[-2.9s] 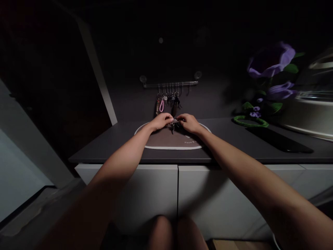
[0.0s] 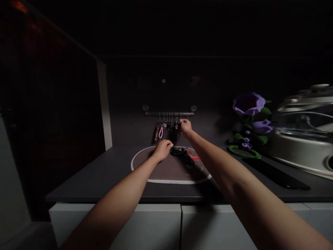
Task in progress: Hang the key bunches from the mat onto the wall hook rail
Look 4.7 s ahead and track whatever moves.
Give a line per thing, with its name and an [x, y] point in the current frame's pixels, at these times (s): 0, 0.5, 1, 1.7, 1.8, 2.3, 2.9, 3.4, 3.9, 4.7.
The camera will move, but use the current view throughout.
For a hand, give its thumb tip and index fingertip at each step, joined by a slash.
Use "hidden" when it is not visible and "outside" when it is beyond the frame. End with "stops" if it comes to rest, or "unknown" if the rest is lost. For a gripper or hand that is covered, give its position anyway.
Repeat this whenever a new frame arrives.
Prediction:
large key bunch with black fob: [181, 152] [181, 152] [181, 152] [181, 152] [181, 152] [182, 153] [181, 154] [178, 150] [177, 148] [178, 146]
left hand: [172, 144]/[173, 147] [172, 145]/[173, 146] [172, 146]/[173, 147] [175, 153]/[175, 148] [175, 154]/[175, 149] [175, 155]/[176, 150] [173, 146]/[174, 144] [168, 137]/[168, 141] [167, 134]/[167, 139] [164, 131]/[165, 136]
right hand: [180, 120]/[179, 120] [181, 122]/[180, 123] [180, 126]/[179, 125] [184, 139]/[183, 137] [185, 143]/[183, 140] [185, 147]/[181, 145] [184, 148]/[179, 145] [181, 146]/[177, 143] [177, 150]/[176, 143] [182, 147]/[180, 143]

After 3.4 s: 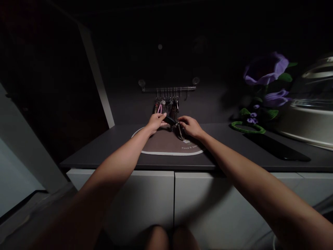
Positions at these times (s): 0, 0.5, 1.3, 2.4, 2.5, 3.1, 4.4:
large key bunch with black fob: [174, 124] [172, 123] [173, 120] [181, 118] [182, 119] [185, 119] hidden
left hand: [167, 113]/[167, 118] [165, 111]/[166, 116] [162, 107]/[163, 112] [171, 118]/[172, 119] [172, 120]/[174, 122] [179, 122]/[180, 123] [174, 119]/[176, 116]
right hand: [180, 122]/[176, 120] [174, 126]/[174, 120] [180, 123]/[178, 119] [186, 111]/[186, 113] [186, 111]/[187, 113] [188, 109]/[187, 111] unknown

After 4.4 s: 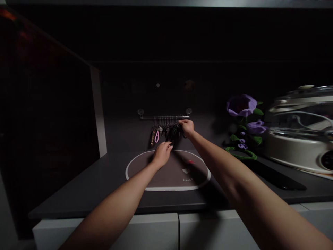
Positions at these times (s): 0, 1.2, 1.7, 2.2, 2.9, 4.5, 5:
keys with red tag: [190, 162] [190, 162] [190, 162] [190, 162] [188, 161] [193, 146] [189, 127]
left hand: [172, 146]/[173, 143] [172, 149]/[174, 146] [178, 155]/[181, 153] [184, 161]/[185, 161] [181, 155]/[182, 157] [178, 147]/[179, 150] [177, 148]/[177, 152]

